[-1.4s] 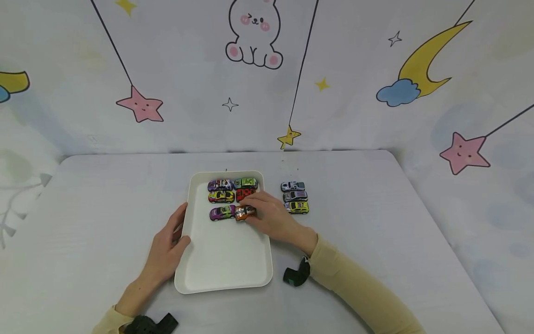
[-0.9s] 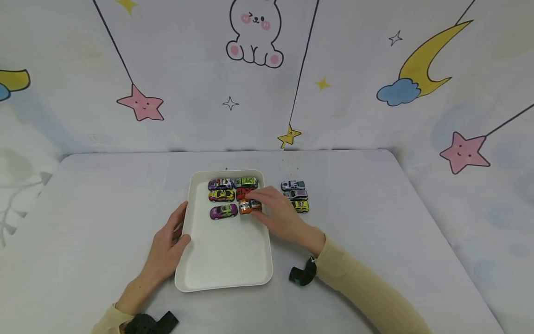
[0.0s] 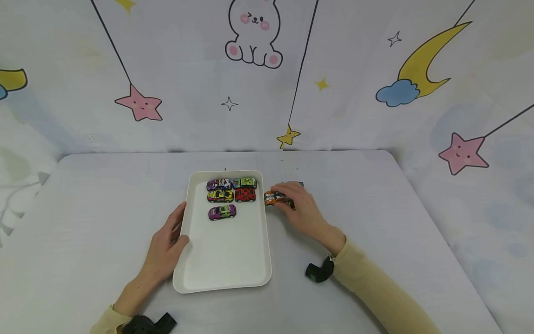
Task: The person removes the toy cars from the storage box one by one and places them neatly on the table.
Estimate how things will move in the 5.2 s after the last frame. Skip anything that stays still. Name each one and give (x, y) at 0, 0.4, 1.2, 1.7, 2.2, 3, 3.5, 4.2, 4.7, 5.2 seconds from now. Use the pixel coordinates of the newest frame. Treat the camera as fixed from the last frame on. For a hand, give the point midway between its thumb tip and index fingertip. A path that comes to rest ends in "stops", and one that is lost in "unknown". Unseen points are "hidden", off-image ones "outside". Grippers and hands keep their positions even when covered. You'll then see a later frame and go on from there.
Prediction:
orange and white toy car: (275, 199) (282, 195) (296, 187) (307, 182) (314, 182) stops
right hand: (274, 198) (281, 194) (297, 185) (309, 181) (316, 180) (315, 183) (316, 184) (316, 184) (314, 183) (318, 179)

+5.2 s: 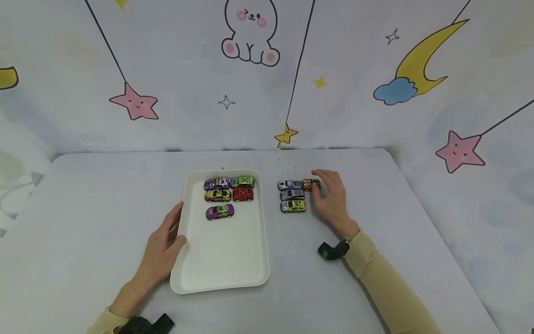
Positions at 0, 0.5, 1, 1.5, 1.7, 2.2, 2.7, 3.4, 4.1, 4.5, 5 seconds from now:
red toy car: (243, 195) (243, 195) (243, 195) (243, 195) (243, 195) (242, 194) (242, 196) (243, 197) (244, 194) (246, 192) (254, 192)
right hand: (315, 178) (298, 185) (264, 209) (241, 208) (240, 199) (240, 193) (240, 196) (241, 196) (243, 194) (246, 193) (254, 192)

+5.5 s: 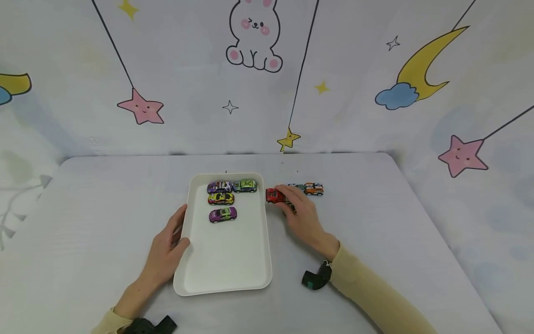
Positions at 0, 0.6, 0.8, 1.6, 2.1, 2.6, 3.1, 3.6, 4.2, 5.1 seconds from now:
red toy car: (275, 196) (291, 197) (298, 196) (315, 194) (317, 197) stops
right hand: (277, 197) (294, 197) (301, 197) (317, 195) (320, 196) (319, 199) (319, 199) (320, 197) (321, 196) (287, 200)

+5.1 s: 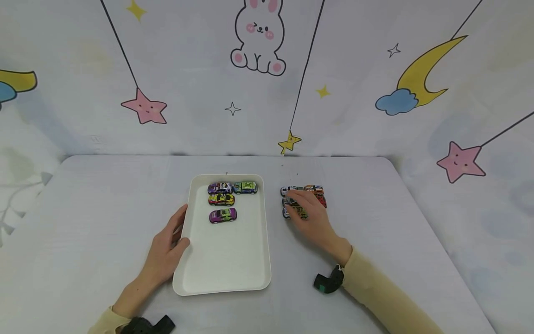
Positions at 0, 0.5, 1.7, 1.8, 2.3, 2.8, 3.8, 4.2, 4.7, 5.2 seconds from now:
green and blue toy car: (245, 187) (245, 187) (244, 188) (244, 189) (245, 191) (245, 192) (244, 198) (254, 202) (273, 205) (293, 207)
right hand: (288, 202) (249, 208) (244, 189) (244, 189) (243, 193) (244, 192) (243, 200) (253, 204) (273, 208) (293, 208)

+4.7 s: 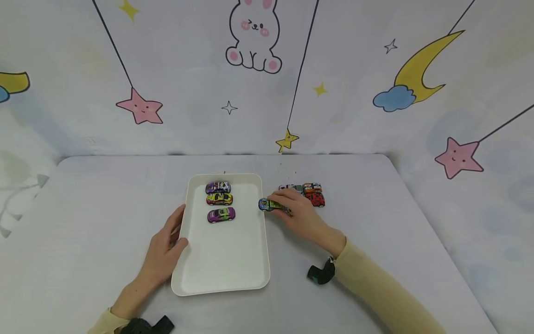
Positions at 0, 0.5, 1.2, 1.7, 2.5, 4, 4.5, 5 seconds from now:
green and blue toy car: (271, 204) (291, 205) (310, 207) (318, 210) stops
right hand: (271, 207) (291, 207) (312, 209) (319, 212) (319, 212) (321, 207) (309, 209) (262, 215)

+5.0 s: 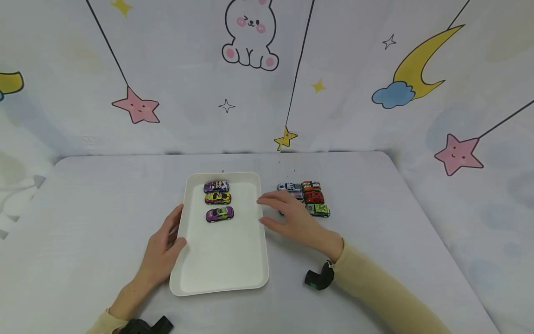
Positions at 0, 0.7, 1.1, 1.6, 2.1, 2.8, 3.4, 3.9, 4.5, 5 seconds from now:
purple and lime toy car: (219, 214) (219, 214) (219, 214) (219, 215) (221, 214) (238, 213) (244, 209) (272, 204) (307, 196) (327, 189)
right hand: (261, 214) (229, 210) (229, 213) (222, 214) (223, 216) (240, 216) (247, 212) (274, 207) (306, 199) (326, 192)

